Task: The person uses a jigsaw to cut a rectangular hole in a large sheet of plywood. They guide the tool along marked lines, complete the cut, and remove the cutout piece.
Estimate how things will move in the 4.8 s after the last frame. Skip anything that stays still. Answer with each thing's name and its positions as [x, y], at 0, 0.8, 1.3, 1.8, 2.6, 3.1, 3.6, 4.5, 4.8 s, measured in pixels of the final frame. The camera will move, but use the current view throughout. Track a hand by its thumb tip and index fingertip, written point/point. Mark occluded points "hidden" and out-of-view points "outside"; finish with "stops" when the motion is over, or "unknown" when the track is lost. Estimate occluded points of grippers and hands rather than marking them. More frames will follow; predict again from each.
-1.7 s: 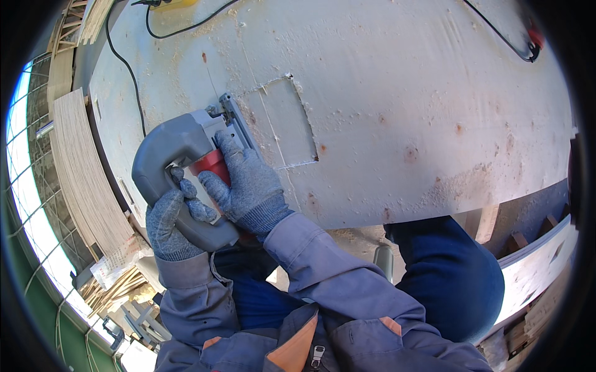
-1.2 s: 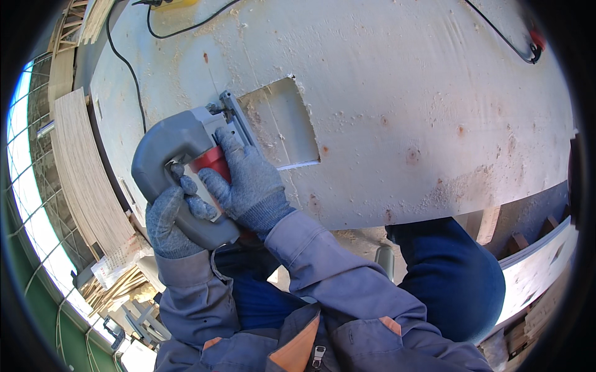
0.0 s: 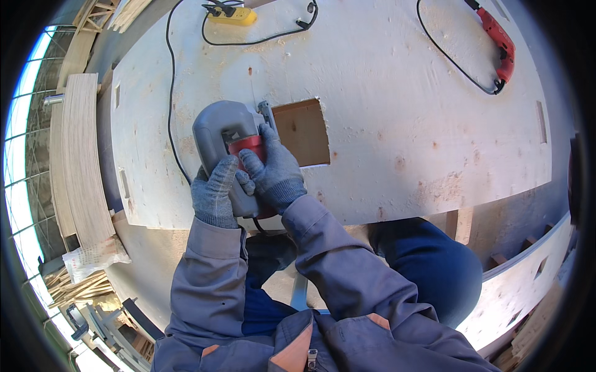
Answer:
grey and red jigsaw: [237, 153] [244, 173] [249, 188] [230, 190] [223, 189] [218, 176] [216, 174] [209, 189] [209, 189]
left hand: [230, 157]/[230, 156] [250, 196]/[235, 182] [252, 222]/[233, 208] [231, 215]/[220, 208] [217, 209]/[212, 208] [203, 193]/[202, 196] [200, 188]/[199, 190] [164, 213]/[159, 206] [173, 209]/[170, 201]
right hand: [246, 154]/[266, 125] [252, 180]/[273, 151] [259, 205]/[280, 176] [289, 222]/[303, 201] [292, 211]/[302, 197] [295, 208]/[303, 196] [299, 205]/[305, 195] [360, 216]/[372, 188] [438, 181]/[454, 154]

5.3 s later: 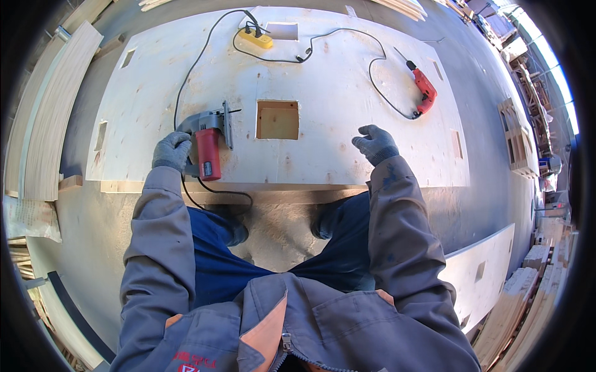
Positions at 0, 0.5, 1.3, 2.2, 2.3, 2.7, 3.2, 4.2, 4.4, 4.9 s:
left hand: [188, 142]/[188, 137] [254, 152]/[253, 147] [274, 153]/[274, 147] [277, 158]/[274, 150] [277, 158]/[274, 150] [275, 155]/[273, 146] [270, 153]/[266, 143] [276, 159]/[274, 152] [274, 156]/[270, 149] [269, 156]/[266, 148]
right hand: [354, 140]/[359, 133] [336, 132]/[347, 116] [307, 117]/[306, 113] [304, 108]/[309, 108] [303, 109]/[307, 108] [311, 129]/[317, 128] [307, 170]/[298, 156] [305, 113]/[306, 112] [304, 126]/[304, 124] [294, 156]/[296, 142]

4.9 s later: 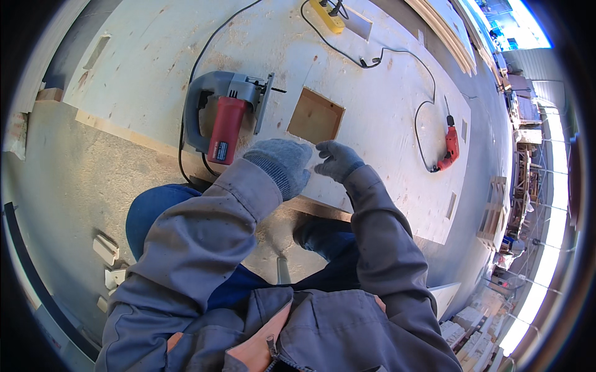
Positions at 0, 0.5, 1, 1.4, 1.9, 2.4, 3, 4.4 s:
rectangular plywood cutout: [314, 118] [302, 122] [278, 193] [260, 247] [260, 247] [253, 240] [259, 242] [268, 242]
left hand: [303, 170]/[299, 157] [301, 181]/[294, 170] [285, 180]/[280, 161] [273, 166]/[270, 144] [267, 183]/[264, 161] [256, 196]/[256, 170] [253, 202]/[256, 179] [253, 167]/[252, 154]
right hand: [313, 165]/[318, 148] [300, 117]/[313, 103] [290, 134]/[298, 137] [302, 181]/[312, 180] [276, 245]/[283, 228] [266, 238]/[258, 223] [266, 243]/[260, 230] [288, 240]/[290, 229]

